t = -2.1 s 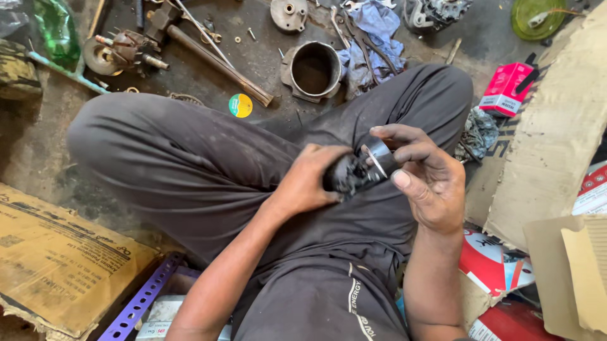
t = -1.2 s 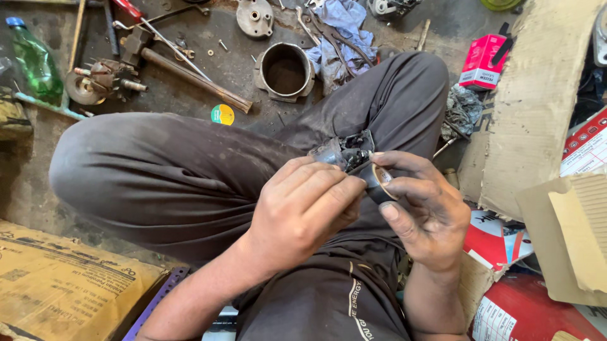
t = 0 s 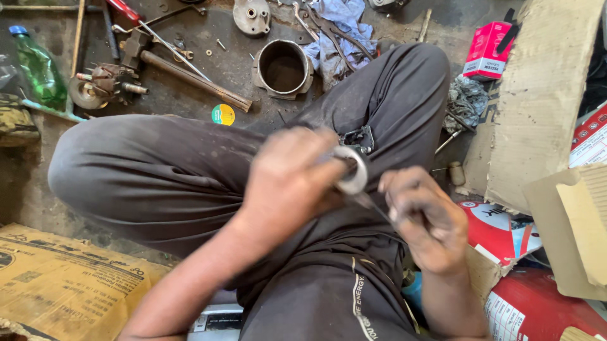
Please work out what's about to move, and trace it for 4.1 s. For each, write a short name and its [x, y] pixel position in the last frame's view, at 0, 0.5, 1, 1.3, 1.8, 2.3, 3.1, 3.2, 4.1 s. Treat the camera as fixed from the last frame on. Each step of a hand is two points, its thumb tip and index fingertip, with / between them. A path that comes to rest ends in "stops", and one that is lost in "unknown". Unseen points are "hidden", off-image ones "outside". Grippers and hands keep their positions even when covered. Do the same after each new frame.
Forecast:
black cylindrical motor housing with brush plate: [351, 141] [351, 141] [351, 141] [351, 141] [351, 141] [351, 141] [320, 137] [317, 128] [305, 122]
roll of black electrical tape: [348, 170] [320, 160] [352, 177] [371, 188] [245, 54] [203, 48] stops
strip of black tape: [377, 208] [425, 183] [415, 197] [408, 207] [394, 227] [475, 156] [399, 136] [387, 127] [352, 133]
left hand: [346, 202]/[336, 171] [334, 190]/[323, 170] [376, 217]/[375, 203] [372, 207]/[356, 188] [248, 47]/[232, 42] [270, 81]/[258, 73] [339, 160]/[313, 129] [339, 154]/[314, 125] [315, 134]/[312, 128]
right hand: [400, 223]/[396, 213] [495, 196]/[479, 199] [414, 214]/[434, 164] [378, 207]/[378, 192] [435, 235]/[432, 225] [438, 171]/[528, 143] [366, 148]/[447, 111] [357, 139]/[430, 104] [330, 151]/[382, 128]

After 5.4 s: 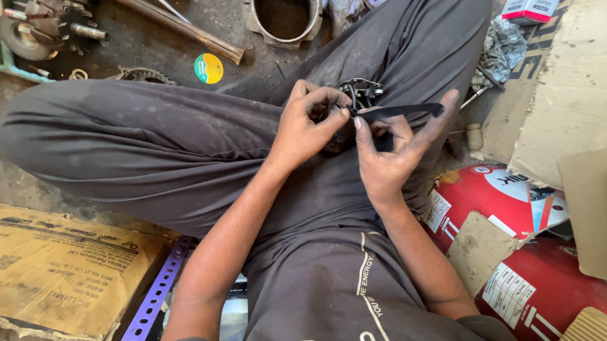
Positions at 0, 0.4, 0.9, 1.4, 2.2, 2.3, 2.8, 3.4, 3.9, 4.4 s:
black cylindrical motor housing with brush plate: [347, 111] [344, 109] [345, 106] [345, 105] [353, 107] [354, 105] [353, 105] [336, 116] [332, 122] [321, 120]
strip of black tape: [398, 110] [390, 115] [395, 104] [390, 105] [408, 118] [410, 118] [410, 119] [375, 103] [359, 135] [332, 88]
left hand: [345, 114]/[343, 101] [344, 107]/[338, 99] [337, 117]/[337, 93] [342, 107]/[334, 99] [348, 112]/[348, 104] [348, 111]/[348, 103] [357, 114]/[349, 103] [350, 135]/[335, 122] [331, 142]/[328, 120] [326, 137]/[313, 119]
right hand: [360, 121]/[449, 105] [357, 124]/[437, 108] [358, 119]/[441, 101] [357, 116]/[439, 102] [371, 125]/[444, 100] [374, 123]/[444, 103] [371, 126]/[443, 106] [354, 123]/[408, 72] [339, 133]/[399, 67] [329, 143]/[331, 125]

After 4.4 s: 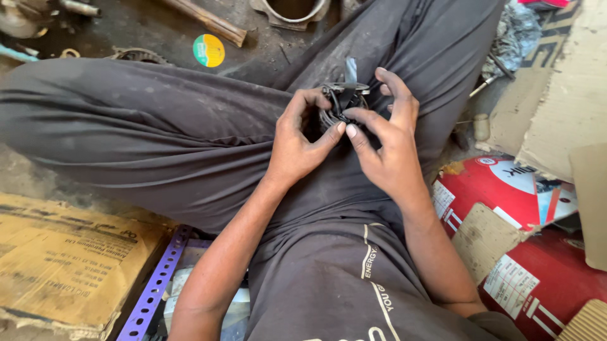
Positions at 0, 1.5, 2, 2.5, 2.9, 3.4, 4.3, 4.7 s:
black cylindrical motor housing with brush plate: [343, 106] [359, 107] [349, 102] [351, 110] [345, 114] [346, 115] [352, 106] [355, 107]
strip of black tape: [351, 72] [342, 127] [352, 128] [361, 129] [376, 126] [351, 120] [308, 110] [318, 104]
left hand: [343, 125]/[329, 106] [332, 146]/[323, 140] [349, 152]/[338, 147] [352, 134]/[333, 120] [334, 134]/[318, 109] [330, 140]/[330, 107] [332, 117]/[323, 99] [339, 120]/[327, 80]
right hand: [346, 132]/[348, 112] [353, 125]/[360, 110] [352, 143]/[356, 126] [366, 125]/[372, 118] [357, 126]/[367, 110] [342, 145]/[349, 127] [345, 134]/[354, 109] [353, 125]/[356, 110]

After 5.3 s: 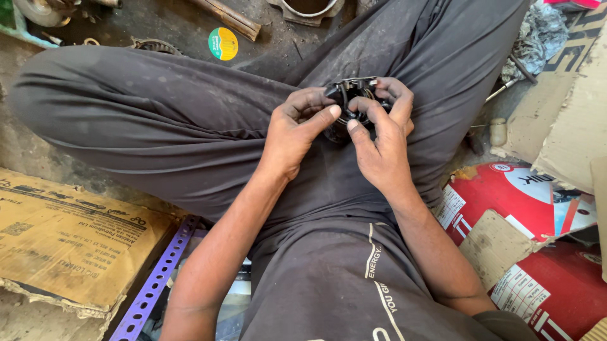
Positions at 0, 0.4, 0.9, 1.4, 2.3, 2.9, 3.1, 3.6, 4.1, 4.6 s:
black cylindrical motor housing with brush plate: [351, 105] [348, 101] [345, 96] [344, 96] [335, 91] [342, 101] [346, 101] [347, 104] [354, 110] [348, 106]
strip of black tape: [331, 93] [332, 125] [340, 123] [366, 112] hidden hidden hidden hidden hidden hidden
left hand: [334, 109]/[329, 93] [331, 134]/[324, 130] [346, 138]/[335, 133] [346, 119]/[337, 99] [331, 112]/[324, 89] [335, 122]/[326, 102] [332, 117]/[315, 119] [330, 124]/[308, 109] [350, 142]/[333, 129] [323, 129]/[317, 118]
right hand: [350, 124]/[353, 108] [347, 118]/[352, 106] [347, 128]/[353, 116] [354, 115]/[365, 110] [341, 93]/[356, 86] [339, 125]/[343, 110] [342, 128]/[346, 111] [343, 125]/[351, 103] [349, 142]/[361, 125] [348, 131]/[353, 123]

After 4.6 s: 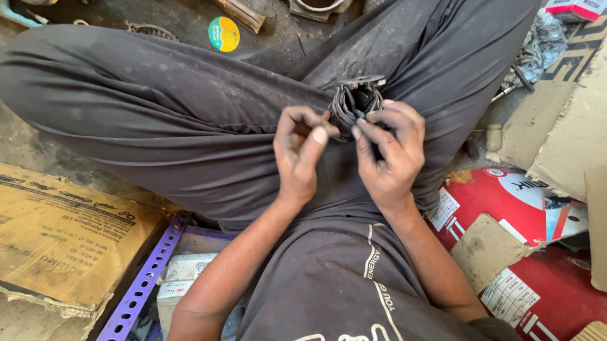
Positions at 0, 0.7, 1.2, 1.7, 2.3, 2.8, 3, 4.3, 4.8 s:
black cylindrical motor housing with brush plate: [357, 104] [358, 114] [357, 113] [358, 119] [376, 116] outside outside [178, 34] [265, 15]
left hand: [331, 127]/[324, 115] [359, 141]/[349, 120] [352, 140]/[342, 113] [357, 147]/[347, 127] [382, 153]/[368, 120] outside outside [228, 80]/[162, 48] [290, 112]/outside
right hand: [355, 130]/[361, 122] [370, 125]/[378, 116] [357, 137]/[361, 121] [401, 129]/[412, 101] [489, 25]/[492, 2] outside unknown

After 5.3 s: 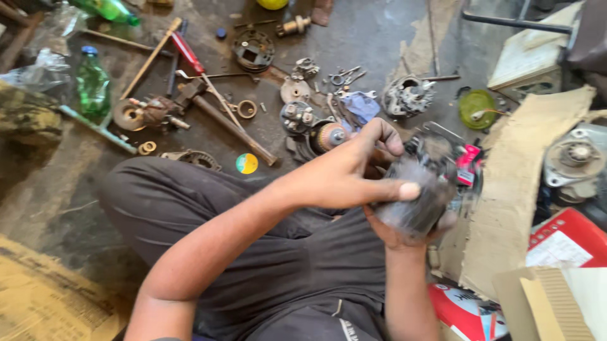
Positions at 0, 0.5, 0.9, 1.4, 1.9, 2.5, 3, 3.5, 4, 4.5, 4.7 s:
black cylindrical motor housing with brush plate: [417, 191] [443, 147] [358, 129] [350, 127] [335, 118] [348, 122] [335, 124] [318, 118] [319, 123] [342, 124] [327, 126]
starter motor body with armature and solenoid: [315, 132] [315, 132] [297, 121] [284, 107] [283, 105] [281, 101] [279, 96] [284, 103] [286, 106] [306, 114] [277, 112]
left hand: [415, 193]/[404, 146] [297, 72]/[300, 66] [284, 80]/[308, 90] [279, 131]/[292, 66] [277, 125]/[291, 66] [279, 123]/[285, 61] [284, 124]/[284, 60] [290, 131]/[280, 61] [288, 129]/[282, 67] [301, 121]/[299, 90] [282, 119]/[274, 84]
right hand: [460, 219]/[403, 152] [477, 168]/[428, 120] [319, 150]/[380, 114] [316, 147]/[378, 116] [304, 139]/[365, 107] [315, 143]/[379, 111] [306, 138]/[360, 109] [317, 130]/[346, 90] [300, 142]/[330, 98] [301, 153]/[313, 126] [298, 147]/[314, 118]

